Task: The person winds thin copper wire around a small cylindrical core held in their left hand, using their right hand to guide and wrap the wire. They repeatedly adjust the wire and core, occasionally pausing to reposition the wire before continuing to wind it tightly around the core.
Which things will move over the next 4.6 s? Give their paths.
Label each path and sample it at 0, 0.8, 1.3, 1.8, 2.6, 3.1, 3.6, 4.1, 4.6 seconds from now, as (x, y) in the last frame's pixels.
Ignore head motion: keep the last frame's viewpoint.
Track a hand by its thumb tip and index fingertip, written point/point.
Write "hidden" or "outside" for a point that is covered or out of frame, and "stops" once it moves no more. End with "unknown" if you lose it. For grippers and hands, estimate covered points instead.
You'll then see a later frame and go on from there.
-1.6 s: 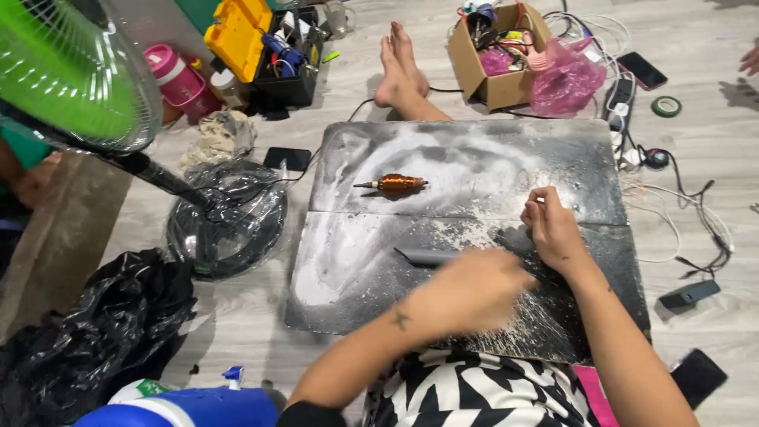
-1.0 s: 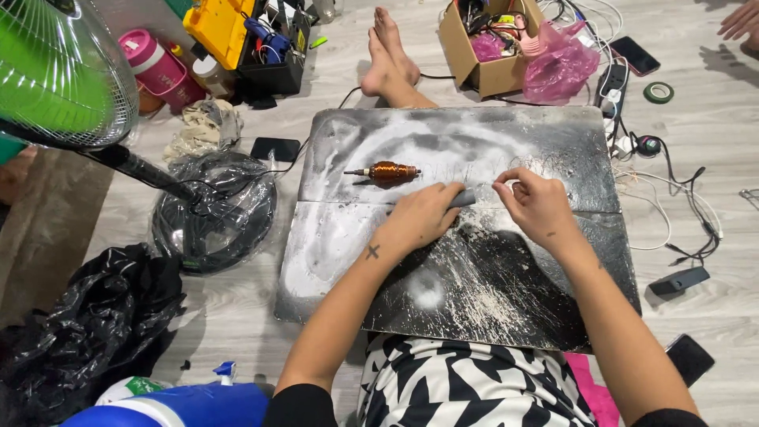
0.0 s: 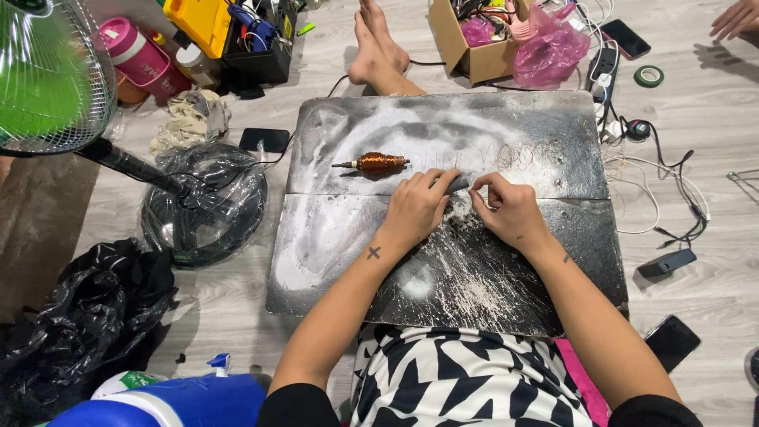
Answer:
gray cylindrical core: (451, 185) (450, 199) (450, 234) (440, 193) (439, 199) (443, 239) (442, 238) (437, 208) (438, 211)
thin copper wire: (472, 187) (475, 192) (466, 202) (464, 197) (460, 202) (457, 207) (457, 213) (459, 206) (459, 212)
left hand: (444, 194)/(456, 169) (450, 198)/(460, 182) (450, 234)/(457, 224) (439, 201)/(445, 186) (437, 203)/(443, 200) (441, 239)/(445, 240) (436, 232)/(442, 239) (437, 205)/(445, 209) (439, 212)/(438, 225)
right hand: (475, 193)/(477, 189) (481, 197)/(477, 192) (472, 204)/(470, 201) (468, 213)/(466, 206) (464, 218)/(461, 215) (464, 208)/(460, 207) (464, 218)/(457, 213) (463, 223)/(461, 220) (464, 228)/(462, 229)

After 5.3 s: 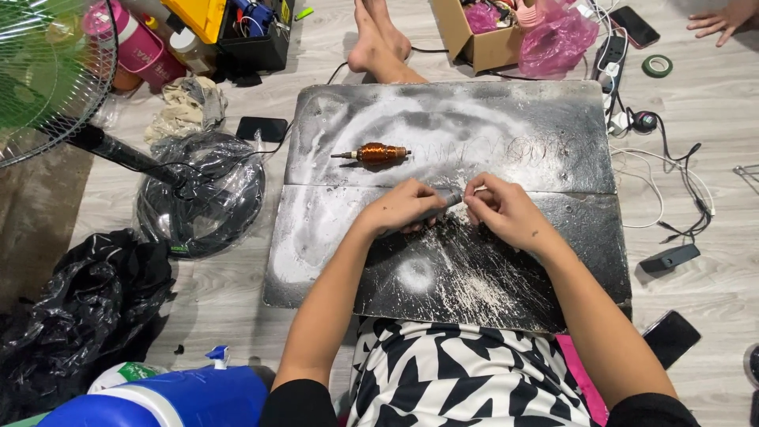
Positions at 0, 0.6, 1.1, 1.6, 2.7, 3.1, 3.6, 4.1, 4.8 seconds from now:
gray cylindrical core: (444, 202) (443, 182) (447, 188) (448, 226) (442, 234) (438, 201) (445, 219) (436, 201) (437, 217)
thin copper wire: (466, 193) (462, 191) (468, 188) (465, 200) (458, 208) (458, 202) (460, 209) (455, 205) (453, 213)
left hand: (440, 205)/(441, 218) (447, 187)/(447, 175) (447, 191)/(447, 186) (450, 229)/(446, 234) (441, 229)/(443, 235) (440, 205)/(436, 213) (441, 216)/(445, 224) (439, 205)/(436, 216) (443, 221)/(439, 228)
right hand: (470, 208)/(463, 207) (468, 199)/(463, 190) (474, 194)/(467, 192) (471, 202)/(469, 202) (463, 214)/(460, 210) (460, 216)/(460, 212) (466, 210)/(458, 207) (458, 221)/(460, 220) (459, 221)/(458, 216)

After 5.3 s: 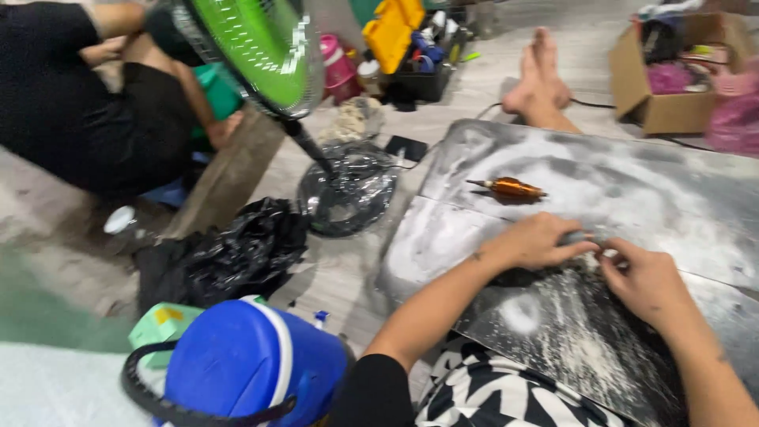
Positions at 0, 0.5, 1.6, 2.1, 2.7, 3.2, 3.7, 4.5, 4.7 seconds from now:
gray cylindrical core: (578, 240) (579, 279) (583, 238) (585, 257) (571, 251) (579, 237) (574, 266) (574, 261) (572, 267)
thin copper wire: (600, 248) (598, 269) (608, 249) (606, 259) (598, 254) (600, 246) (599, 260) stops
left hand: (585, 246)/(576, 237) (584, 293)/(569, 281) (595, 250)/(589, 234) (598, 266)/(590, 256) (581, 262)/(574, 247) (594, 245)/(583, 233) (582, 275)/(579, 265) (585, 268)/(575, 261) (582, 277)/(572, 267)
right hand: (606, 267)/(599, 252) (609, 273)/(606, 265) (616, 265)/(615, 259) (613, 266)/(609, 257) stops

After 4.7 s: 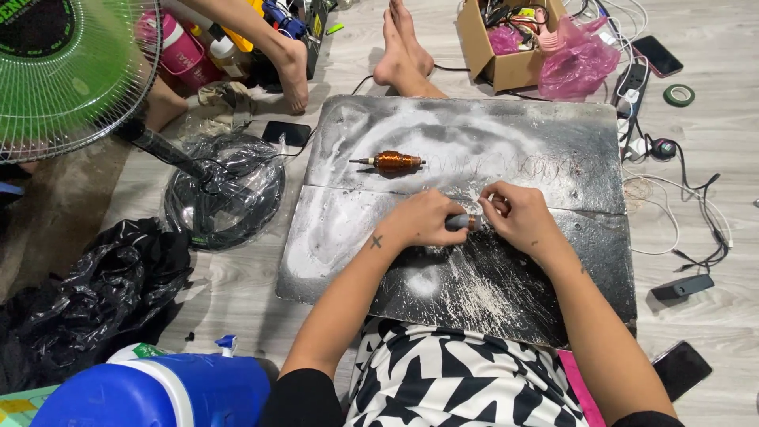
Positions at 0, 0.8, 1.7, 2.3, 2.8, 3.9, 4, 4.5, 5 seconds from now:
gray cylindrical core: (458, 222) (458, 215) (455, 192) (437, 169) (432, 166) (460, 220) (458, 214) (452, 194) (453, 229)
thin copper wire: (478, 206) (476, 208) (474, 197) (487, 189) (477, 193) (473, 210) (473, 210) (470, 199) (471, 212)
left hand: (467, 229)/(460, 222) (467, 221)/(458, 219) (465, 198)/(460, 187) (451, 165)/(447, 187) (443, 160)/(438, 182) (471, 235)/(453, 233) (468, 226)/(453, 224) (462, 206)/(442, 210) (461, 239)/(455, 237)
right hand: (485, 203)/(484, 202) (484, 208)/(481, 204) (482, 206)/(480, 202) (489, 197)/(485, 180) (485, 195)/(477, 193) (478, 212)/(477, 209) stops

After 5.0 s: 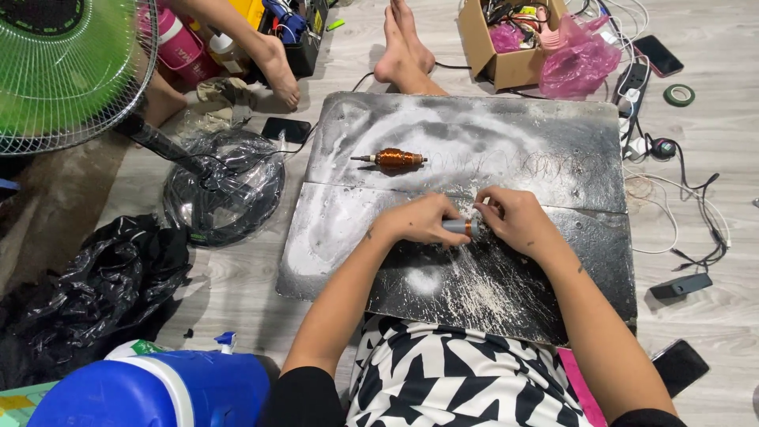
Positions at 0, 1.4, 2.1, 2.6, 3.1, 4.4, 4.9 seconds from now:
gray cylindrical core: (457, 227) (450, 198) (453, 230) (450, 202) (456, 239) (448, 198) (455, 196)
left hand: (465, 237)/(458, 235) (464, 212)/(446, 220) (460, 244)/(448, 246) (456, 215)/(445, 221) (460, 253)/(456, 252) (458, 210)/(453, 208) (461, 208)/(459, 201)

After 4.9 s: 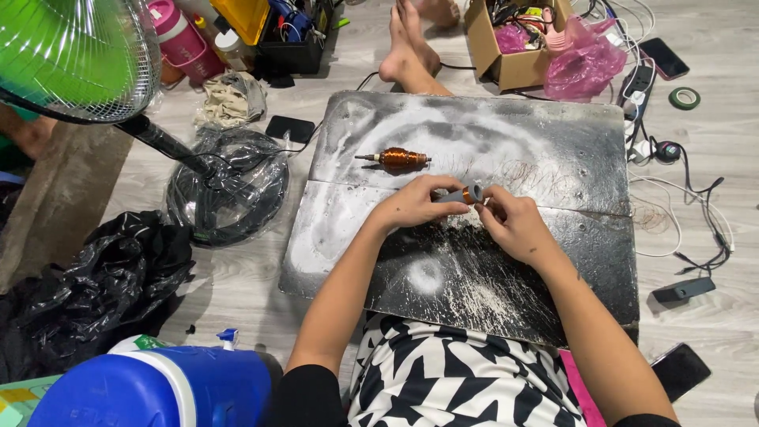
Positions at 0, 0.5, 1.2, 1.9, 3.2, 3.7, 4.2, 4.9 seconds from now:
gray cylindrical core: (459, 196) (459, 194) (456, 183) (462, 195) (461, 231) (461, 195) (463, 205) (464, 211)
left hand: (465, 208)/(463, 201) (463, 212)/(460, 193) (454, 190)/(460, 183) (458, 196)/(465, 193) (463, 235)/(464, 229) (466, 205)/(463, 198) (464, 210)/(468, 201) (473, 223)/(470, 215)

